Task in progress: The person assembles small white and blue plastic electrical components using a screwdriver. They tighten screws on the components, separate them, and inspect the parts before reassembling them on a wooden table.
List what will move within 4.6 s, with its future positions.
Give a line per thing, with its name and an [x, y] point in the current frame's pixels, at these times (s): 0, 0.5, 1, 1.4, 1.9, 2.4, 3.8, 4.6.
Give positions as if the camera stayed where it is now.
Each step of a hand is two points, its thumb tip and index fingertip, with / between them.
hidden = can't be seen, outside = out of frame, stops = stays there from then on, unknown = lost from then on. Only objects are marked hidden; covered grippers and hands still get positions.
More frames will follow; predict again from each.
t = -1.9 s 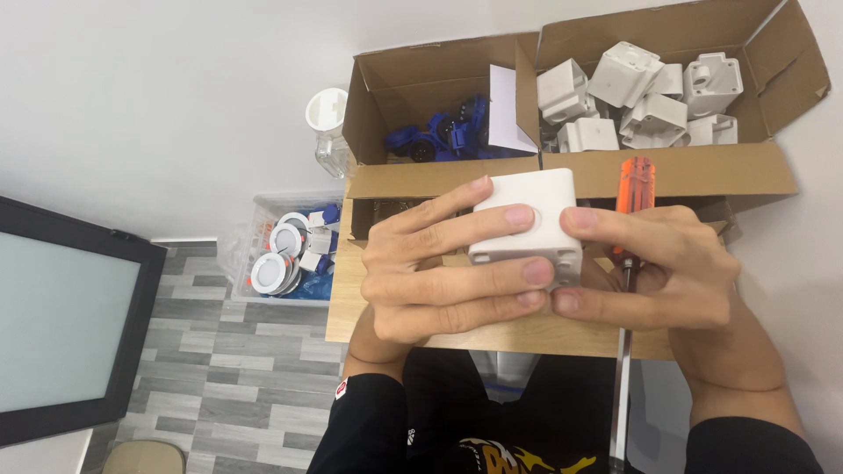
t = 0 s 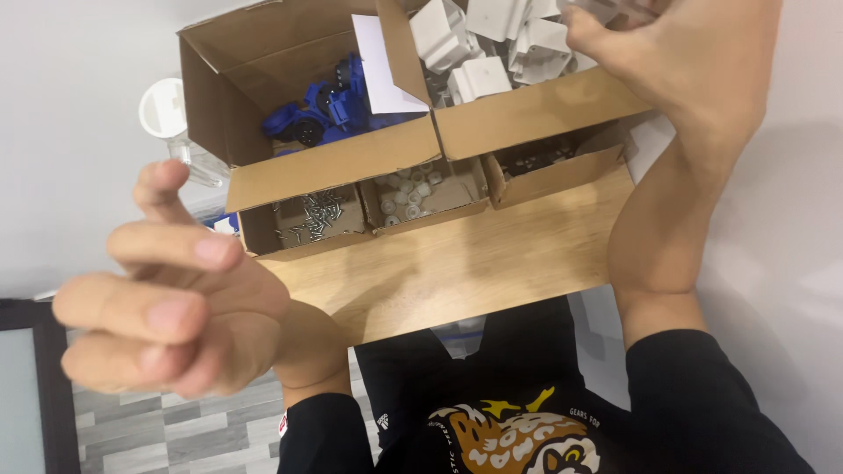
white plastic housing: [595, 13] [596, 38] [578, 46] [578, 46] hidden hidden hidden hidden
orange-handled screwdriver: hidden hidden hidden [623, 245] [497, 227] [541, 227] [528, 228] [544, 229]
white and blue electrical socket: hidden hidden hidden hidden hidden [220, 278] [222, 308] [419, 299]
left hand: [199, 362]/[174, 352] [155, 394]/[153, 395] [159, 466]/[146, 459] outside [119, 280]/[117, 291] [257, 249]/[251, 253] [229, 314]/[210, 310] [440, 325]/[418, 289]
right hand: [589, 7]/[659, 29] [592, 5]/[661, 28] [605, 47]/[584, 60] [614, 191]/[582, 177] [476, 228]/[469, 232] [524, 220]/[509, 227] [505, 226]/[501, 223] [436, 316]/[425, 261]

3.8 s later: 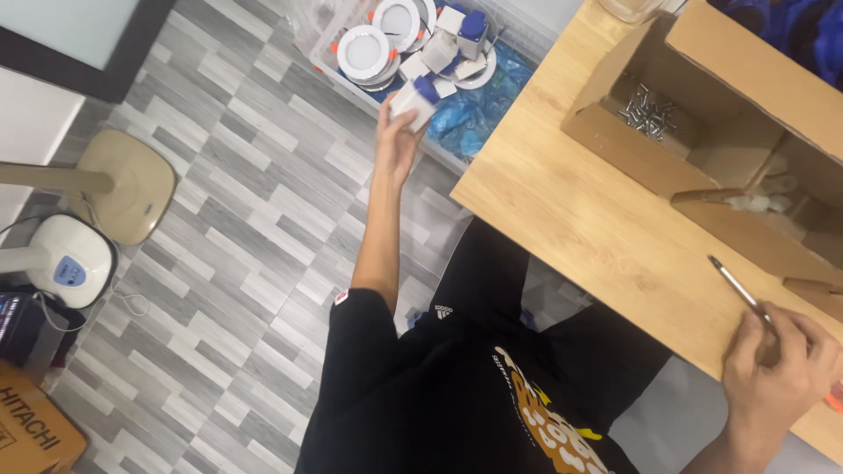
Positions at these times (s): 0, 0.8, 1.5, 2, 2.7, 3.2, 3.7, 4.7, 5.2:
orange-handled screwdriver: [771, 327] [792, 343] stops
white and blue electrical socket: [415, 103] [670, 302] [694, 320] [695, 324] [690, 328] [682, 312] [684, 328] [702, 298] [701, 297]
small round white plastic cap: hidden [667, 288] [691, 307] [690, 309] [695, 316] [766, 308] hidden hidden hidden
left hand: [418, 114]/[401, 92] [667, 341]/[697, 300] [696, 329]/[711, 306] [682, 339]/[683, 312] [689, 331]/[721, 313] [757, 318]/[783, 309] [769, 287]/[800, 278] [690, 327]/[739, 294] [701, 325]/[745, 305]
right hand: [761, 307]/[766, 303] [644, 320]/[722, 282] [654, 330]/[722, 298] [655, 330]/[711, 298] [651, 336]/[711, 299] [648, 333]/[704, 291] [662, 337]/[710, 309] [674, 301]/[713, 280] [681, 323]/[717, 277]

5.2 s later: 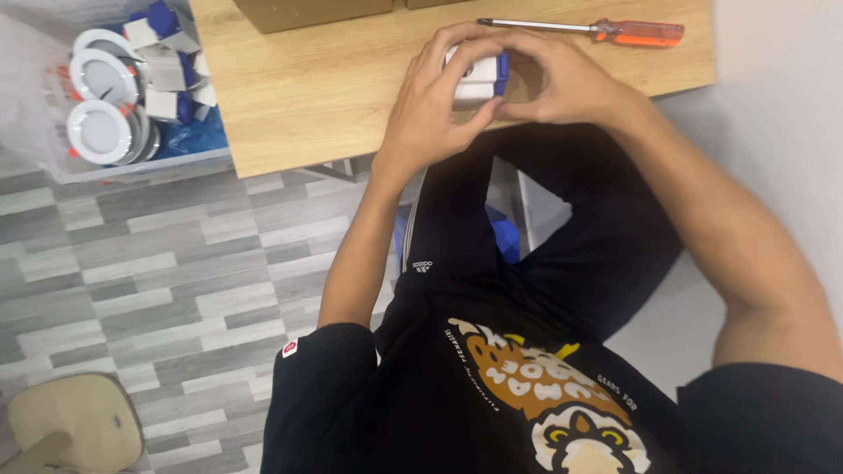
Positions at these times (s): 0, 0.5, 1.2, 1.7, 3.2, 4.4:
orange-handled screwdriver: [585, 29] [600, 41] [617, 55] [616, 128] [589, 140] [591, 134]
white and blue electrical socket: [479, 75] [482, 82] [485, 69] [473, 56] [478, 60] [481, 56]
left hand: [497, 98]/[500, 48] [499, 96]/[504, 52] [502, 91]/[510, 44] [496, 76]/[494, 31] [508, 80]/[501, 40] [512, 78]/[504, 37]

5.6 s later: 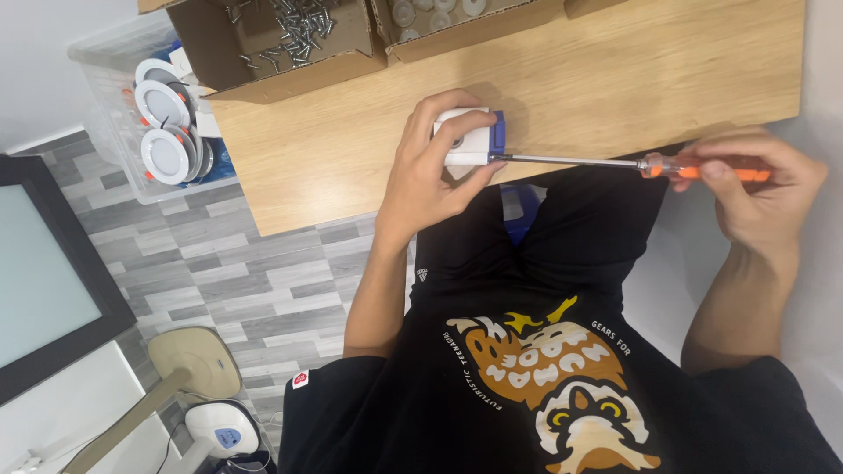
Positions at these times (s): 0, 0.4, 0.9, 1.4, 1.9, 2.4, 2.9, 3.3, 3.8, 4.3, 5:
orange-handled screwdriver: [632, 163] [625, 166] [627, 164] [634, 165] [636, 162] [637, 161] [639, 162] [641, 167] [666, 165] [663, 152] [669, 153]
white and blue electrical socket: [470, 138] [468, 139] [468, 139] [469, 138] [466, 140] [465, 141] [469, 140] [469, 141] [459, 143] [450, 160] [464, 143]
left hand: [505, 159]/[493, 119] [504, 158]/[491, 119] [503, 159]/[491, 119] [503, 159]/[492, 120] [502, 159]/[489, 121] [501, 161]/[489, 121] [490, 159]/[489, 122] [489, 160]/[485, 120] [496, 156]/[493, 142] [295, 44]/[277, 32] [502, 171]/[480, 117]
right hand: [703, 162]/[701, 154] [704, 145]/[684, 151] [699, 152]/[686, 146] [713, 156]/[694, 146] [713, 167]/[708, 142] [705, 169]/[708, 143] [701, 172]/[721, 152] [703, 177]/[711, 160] [730, 190]/[755, 179] [722, 189]/[758, 170] [776, 169]/[779, 149]

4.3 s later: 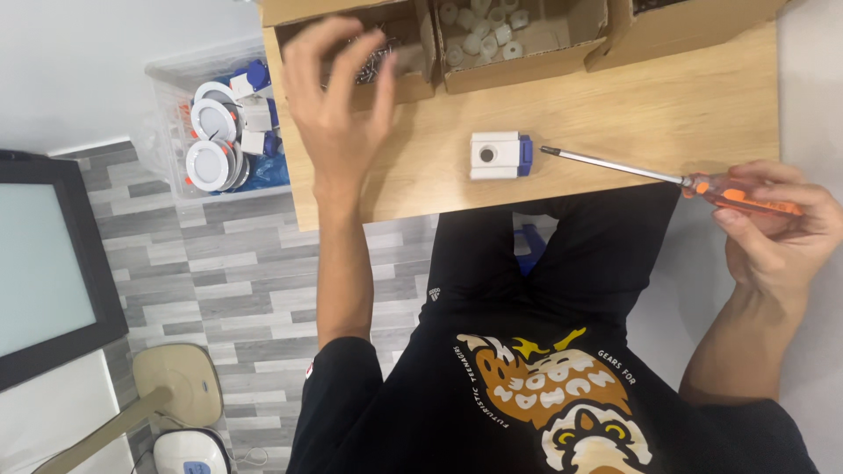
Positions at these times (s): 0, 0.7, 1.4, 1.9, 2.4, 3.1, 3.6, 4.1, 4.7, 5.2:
orange-handled screwdriver: [673, 179] [678, 183] [655, 181] [649, 181] stops
left hand: [392, 51]/[384, 39] [535, 181]/[522, 131] [528, 173]/[528, 137] [534, 179]/[531, 144] [531, 182]/[530, 145] stops
right hand: [724, 213]/[756, 196] [770, 197]/[771, 183] [735, 187]/[737, 176] [735, 179]/[726, 175] [695, 204]/[714, 183] [692, 197]/[718, 173] [703, 199]/[721, 182] [693, 198]/[715, 184] stops

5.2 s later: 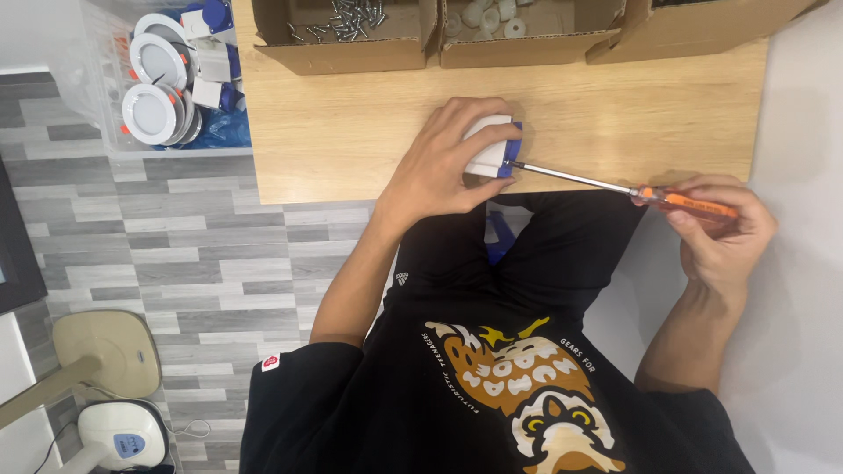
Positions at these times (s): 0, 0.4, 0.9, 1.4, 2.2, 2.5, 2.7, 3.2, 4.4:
orange-handled screwdriver: [624, 190] [620, 190] [618, 194] [620, 193] [624, 188] [617, 194] [622, 190] [620, 192] [642, 178]
left hand: [516, 177]/[518, 138] [516, 176]/[518, 137] [518, 177]/[519, 136] [517, 176]/[520, 135] [520, 179]/[521, 136] [508, 170]/[520, 136] [507, 169]/[520, 135] [503, 166]/[514, 138] [483, 137]/[482, 96]
right hand: [670, 210]/[692, 194] [678, 198]/[675, 191] [685, 189]/[672, 193] [692, 194]/[672, 193] [671, 208]/[691, 195] [683, 190]/[673, 192] [671, 205]/[689, 197] [674, 207]/[678, 197] [692, 217]/[711, 201]

